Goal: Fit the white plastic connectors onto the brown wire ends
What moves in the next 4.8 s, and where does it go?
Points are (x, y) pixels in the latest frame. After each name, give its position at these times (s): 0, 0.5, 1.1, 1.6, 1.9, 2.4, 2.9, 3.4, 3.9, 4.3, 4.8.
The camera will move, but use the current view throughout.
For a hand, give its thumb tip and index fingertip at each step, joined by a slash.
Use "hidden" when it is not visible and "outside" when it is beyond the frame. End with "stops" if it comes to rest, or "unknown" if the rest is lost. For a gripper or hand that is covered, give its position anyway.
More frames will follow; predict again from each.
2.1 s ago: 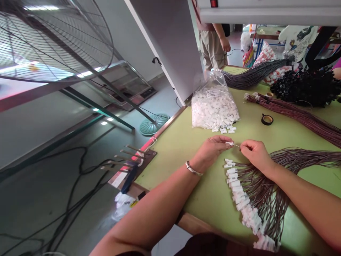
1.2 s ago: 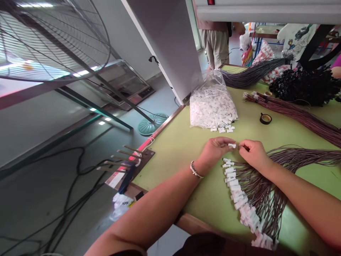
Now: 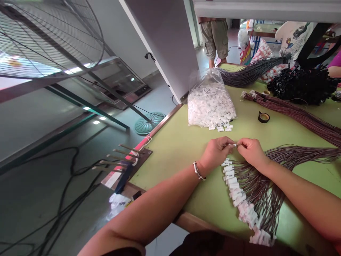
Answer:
brown wire bundle with white connectors: (265, 181) (265, 181) (265, 181) (265, 181) (281, 176) (282, 166) (277, 161) (270, 144) (264, 152) (262, 146) (285, 157)
black tape roll: (264, 117) (264, 117) (264, 117) (264, 117) (264, 117) (264, 117) (264, 117) (264, 117) (261, 118) (277, 143) (280, 171)
left hand: (233, 146)/(235, 146) (231, 146)/(235, 147) (233, 146)/(234, 147) (246, 153)/(240, 157) (278, 183)/(255, 177) (273, 184)/(264, 181) (265, 182)/(264, 177) (250, 155)/(250, 154) (245, 156)/(247, 157) (251, 153)/(250, 152) (267, 177)/(265, 175)
right hand: (239, 147)/(238, 152) (239, 146)/(240, 151) (239, 146)/(239, 151) (279, 134)/(279, 142) (280, 205)/(298, 233) (258, 201)/(251, 182) (281, 174)/(279, 178) (271, 157)/(269, 155) (261, 121)/(260, 121) (289, 162)/(282, 155) (296, 181)/(291, 185)

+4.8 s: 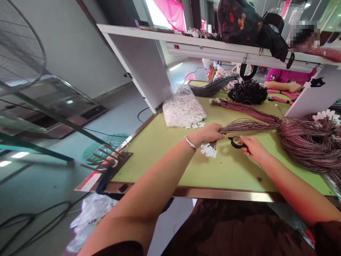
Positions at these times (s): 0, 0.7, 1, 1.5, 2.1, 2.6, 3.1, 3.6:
brown wire bundle with white connectors: (233, 128) (235, 133) (232, 133) (235, 136) (238, 131) (238, 132) (241, 131) (235, 130)
black tape roll: (237, 142) (227, 146) (225, 146) (222, 121) (224, 142) (218, 149) (221, 140) (222, 138)
left hand: (223, 138)/(223, 139) (217, 144)/(221, 144) (218, 142)/(220, 143) (218, 141)/(220, 143) (225, 141)/(227, 141) (217, 143)/(220, 138) (220, 140)/(219, 141) (222, 137)/(222, 139)
right hand: (238, 137)/(239, 142) (228, 143)/(229, 144) (227, 150)/(227, 151) (220, 118)/(221, 126) (225, 142)/(223, 141) (219, 154)/(230, 156) (223, 131)/(228, 143) (221, 142)/(221, 145)

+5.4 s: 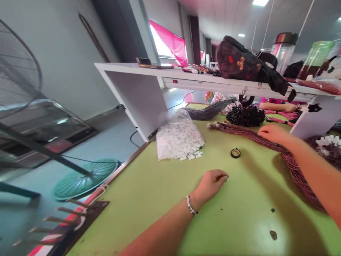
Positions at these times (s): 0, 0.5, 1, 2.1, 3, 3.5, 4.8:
brown wire bundle with bare terminals: (248, 135) (249, 134) (238, 145) (246, 158) (245, 157) (246, 157) (248, 158)
left hand: (225, 178)/(228, 181) (222, 180)/(225, 184) (211, 162)/(206, 148) (210, 179)/(207, 180) (208, 175)/(208, 178) stops

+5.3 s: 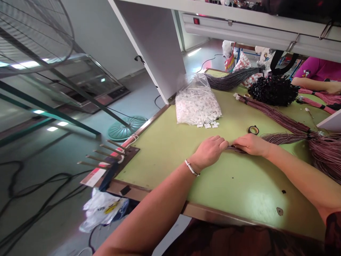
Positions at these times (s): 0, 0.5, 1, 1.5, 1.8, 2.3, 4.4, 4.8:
brown wire bundle with bare terminals: (270, 139) (268, 141) (269, 141) (248, 150) (262, 143) (262, 140) (258, 140) (257, 139)
small strip of black tape: (232, 146) (232, 145) (231, 144) (223, 142) (246, 129) (227, 126) (217, 118) hidden
left hand: (223, 146)/(224, 148) (224, 146)/(227, 146) (224, 147)/(226, 149) (217, 151)/(223, 152) (221, 148)/(228, 138) (228, 138)/(223, 123) (207, 98)/(202, 97) (197, 98)/(198, 104)
right hand: (235, 146)/(232, 148) (233, 144)/(233, 147) (232, 143)/(231, 147) (234, 136)/(235, 141) (251, 123)/(250, 128) (230, 125)/(230, 130) unknown

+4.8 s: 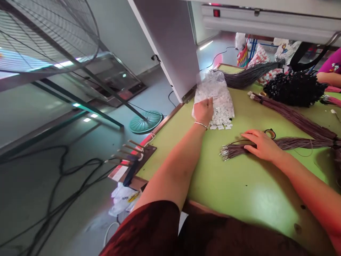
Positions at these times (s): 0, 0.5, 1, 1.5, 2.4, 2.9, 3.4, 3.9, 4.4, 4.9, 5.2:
white plastic connector: hidden hidden hidden (217, 134) (224, 138) (227, 140) (228, 140) (229, 140) (231, 142) (234, 143) (233, 140)
left hand: (211, 98)/(211, 104) (209, 103)/(210, 96) (212, 135)/(216, 135) (217, 133)/(218, 133) (226, 136)/(227, 137) (229, 141)/(228, 137) (229, 140)/(228, 138) (229, 140)/(228, 138) (234, 144)/(231, 142) (235, 145)/(234, 144) (235, 142)/(236, 136)
right hand: (247, 146)/(242, 138) (245, 137)/(246, 130) (242, 139)/(238, 136) (235, 137)/(234, 140) (239, 140)/(237, 142) (239, 143)/(236, 145) (240, 142)/(237, 144) (240, 143)/(238, 145) (239, 145)/(237, 147) (237, 146)/(237, 149) (239, 143)/(237, 146)

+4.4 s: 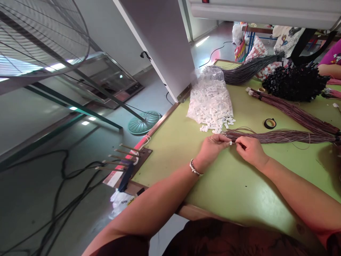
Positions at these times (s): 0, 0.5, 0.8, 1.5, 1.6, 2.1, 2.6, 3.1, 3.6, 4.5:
brown wire bundle with bare terminals: (278, 137) (278, 137) (278, 137) (278, 137) (278, 137) (278, 137) (272, 138) (270, 135) stops
white plastic connector: (230, 142) (233, 143) (232, 140) (234, 143) (234, 142) (231, 152) (226, 164) stops
single brown wire: (234, 143) (236, 143) (236, 140) (237, 142) (236, 142) (248, 166) (242, 162) stops
left hand: (232, 144)/(229, 142) (234, 145)/(233, 143) (234, 141)/(234, 136) (232, 143)/(232, 145) (232, 143)/(233, 145) (238, 171)/(236, 172) (224, 133)/(229, 134) (221, 120)/(228, 118) (211, 130)/(207, 131) (225, 139)/(226, 139)
right hand: (238, 144)/(236, 147) (236, 145)/(236, 149) (238, 142)/(236, 146) (237, 144)/(238, 147) (237, 143)/(237, 147) (234, 148)/(231, 145) (231, 150)/(233, 150) (231, 151)/(232, 153) (232, 138)/(230, 136) (232, 139)/(234, 143)

